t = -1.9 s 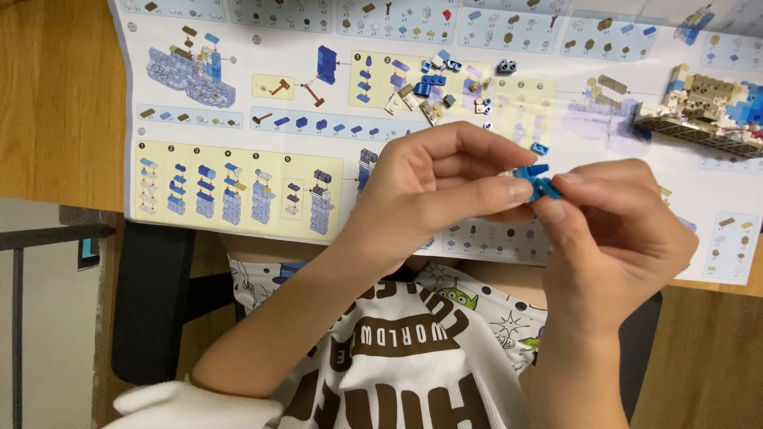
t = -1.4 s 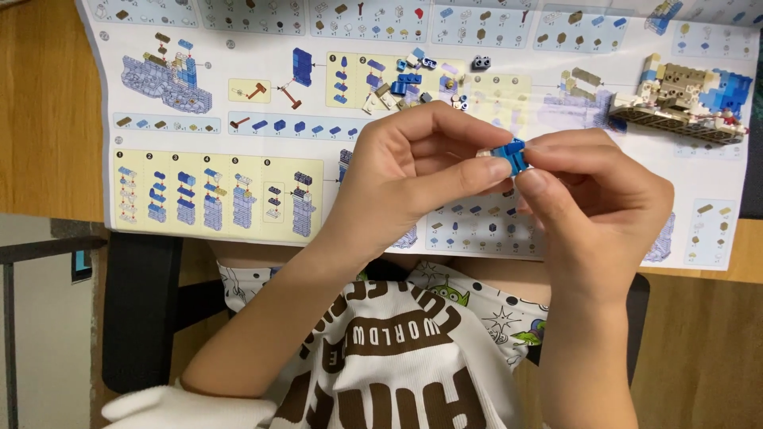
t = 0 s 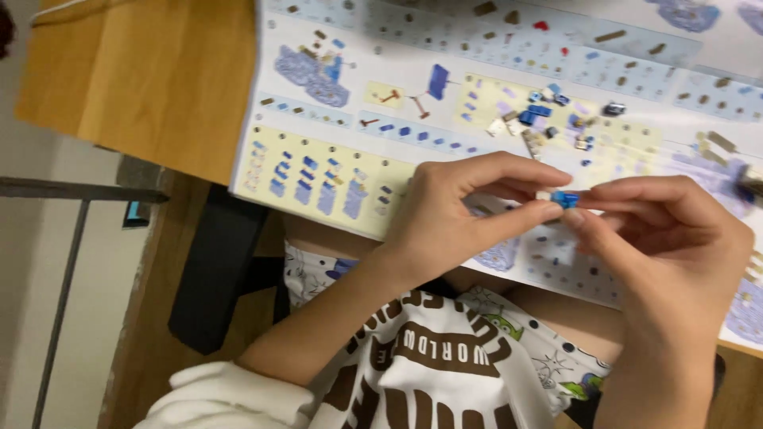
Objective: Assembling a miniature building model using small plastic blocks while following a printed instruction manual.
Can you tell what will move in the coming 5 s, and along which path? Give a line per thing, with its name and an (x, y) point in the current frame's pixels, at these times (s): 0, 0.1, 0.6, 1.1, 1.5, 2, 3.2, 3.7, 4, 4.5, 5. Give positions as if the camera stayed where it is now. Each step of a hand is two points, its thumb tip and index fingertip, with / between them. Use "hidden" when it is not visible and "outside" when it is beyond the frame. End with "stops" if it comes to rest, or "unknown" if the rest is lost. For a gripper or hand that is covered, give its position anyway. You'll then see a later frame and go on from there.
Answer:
blue and white block assembly: (559, 199) (545, 196) (535, 186) (546, 181) (524, 185) (530, 195) (528, 193) (513, 196) (516, 200) (521, 190) (523, 196)
left hand: (551, 217)/(564, 183) (532, 208)/(548, 176) (510, 202)/(517, 164) (506, 204)/(511, 168) (492, 210)/(495, 167) (497, 218)/(499, 179) (509, 223)/(510, 174) (510, 211)/(499, 172) (513, 216)/(505, 180) (514, 210)/(503, 163) (515, 216)/(520, 160)
right hand: (567, 211)/(597, 193) (555, 213)/(582, 184) (549, 197)/(577, 162) (576, 195)/(581, 168) (549, 197)/(556, 180) (557, 205)/(562, 187) (547, 206)/(554, 185) (523, 211)/(534, 195) (529, 210)/(534, 201) (530, 210)/(540, 183) (516, 213)/(542, 188)

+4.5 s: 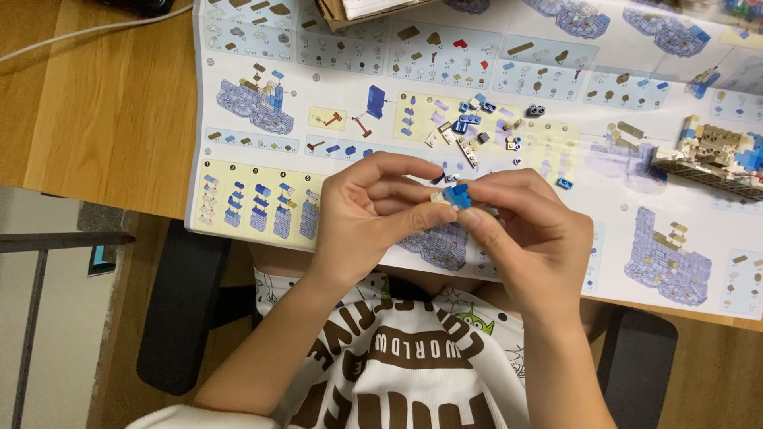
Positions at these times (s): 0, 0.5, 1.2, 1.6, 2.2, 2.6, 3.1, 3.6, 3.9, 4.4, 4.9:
blue and white block assembly: (453, 197) (454, 202) (439, 244) (442, 232) (425, 217) (424, 208) (416, 191) (417, 191) (426, 192) (422, 202) (423, 212)
small blue brick: (517, 192) (517, 192) (517, 192) (517, 192) (517, 192) (527, 186) (534, 180) (541, 173) (546, 168) stops
left hand: (448, 216)/(434, 174) (448, 221)/(447, 169) (433, 254)/(435, 232) (437, 246)/(437, 207) (422, 233)/(422, 190) (418, 222)/(423, 192) (415, 213)/(416, 172) (415, 216)/(417, 173) (411, 213)/(412, 173) (410, 217)/(411, 176) (415, 225)/(417, 182)
right hand: (464, 214)/(470, 189) (451, 219)/(471, 193) (434, 246)/(458, 243) (437, 235)/(460, 226) (517, 195)/(534, 176) (524, 192)/(534, 181) unknown

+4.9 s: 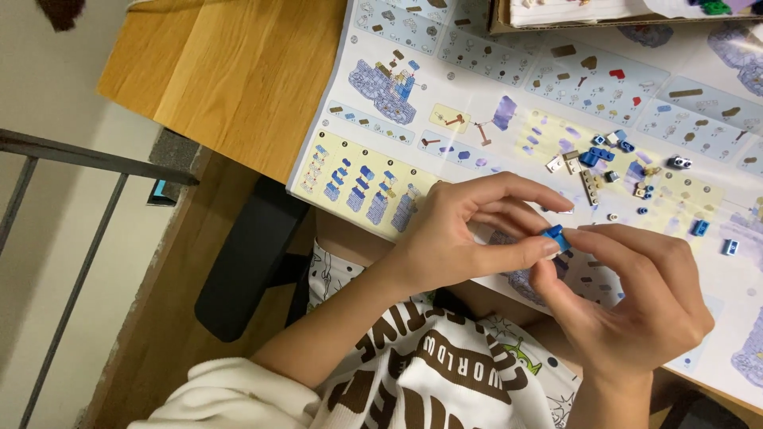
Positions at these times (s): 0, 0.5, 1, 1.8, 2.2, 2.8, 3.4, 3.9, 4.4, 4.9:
blue and white block assembly: (554, 240) (561, 236) (553, 215) (546, 197) (547, 198) (552, 209) stops
small dark blue plate: hidden hidden (627, 145) (627, 145) (620, 141) (574, 205) (564, 210) hidden hidden hidden
left hand: (551, 252)/(565, 207) (550, 254)/(570, 203) (544, 231)/(556, 209) (542, 211)/(541, 193) (540, 213)/(544, 193) (547, 218)/(568, 191) (546, 219)/(561, 194) (540, 215)/(555, 186) (540, 219)/(555, 193) (535, 219)/(545, 194)
right hand: (548, 234)/(576, 238) (552, 232)/(592, 232) (602, 226)/(622, 221) (636, 165)/(636, 151) (630, 149)/(635, 138) (593, 209)/(579, 211) (581, 210)/(572, 210) (579, 199)/(581, 201) (580, 207)/(592, 202) (575, 208)/(580, 205)

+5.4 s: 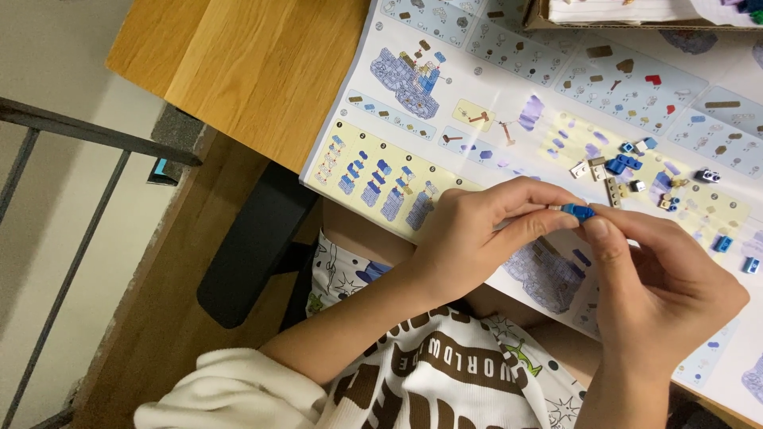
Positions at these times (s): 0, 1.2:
left hand: (561, 226)/(572, 203) (578, 218)/(569, 215)
right hand: (595, 214)/(603, 213) (564, 214)/(614, 203)

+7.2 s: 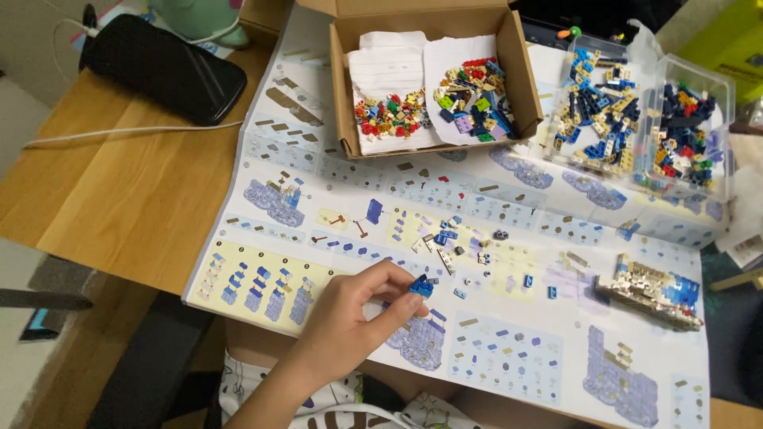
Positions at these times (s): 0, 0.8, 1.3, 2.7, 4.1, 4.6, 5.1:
blue and white block assembly: (421, 288) (413, 286) (412, 293) (419, 307) (430, 285) (433, 289) (434, 294)
left hand: (420, 298)/(415, 302) (408, 299)/(402, 295) (410, 306)/(410, 303) (404, 314)/(409, 309) (406, 300)/(413, 294) (408, 307)/(412, 298) (409, 313)/(410, 306)
right hand: outside/(444, 419) (398, 365)/(407, 352) (399, 343)/(407, 331) (413, 309)/(430, 292) (428, 286)/(443, 268) (429, 292)/(450, 271) (430, 293)/(450, 280)

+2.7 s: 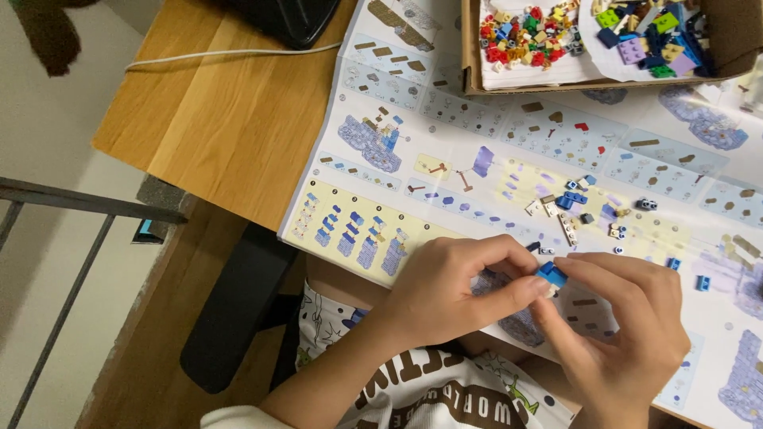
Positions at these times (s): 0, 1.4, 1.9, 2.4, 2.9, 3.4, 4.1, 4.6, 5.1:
blue and white block assembly: (551, 278) (570, 255) (570, 260) (570, 266) (554, 245) (538, 231) (550, 239) (545, 258) (551, 251)
small blue plate: (577, 198) (577, 198) (577, 198) (577, 198) (577, 198) (577, 198) (584, 208) (561, 252) (564, 252)
left hand: (540, 285)/(538, 279) (546, 271)/(549, 263) (546, 279)/(546, 268) (547, 286)/(540, 275) (543, 260)/(542, 260) (528, 245)/(517, 248) (540, 252)/(529, 252) (538, 270)/(524, 268) (543, 264)/(545, 251)
right hand: (538, 278)/(565, 263) (558, 254)/(586, 236) (555, 260)/(591, 240) (556, 261)/(588, 251) (574, 270)/(621, 233) (614, 224)/(609, 210) (598, 219)/(600, 214) (567, 259)/(564, 261) (569, 265)/(567, 259)

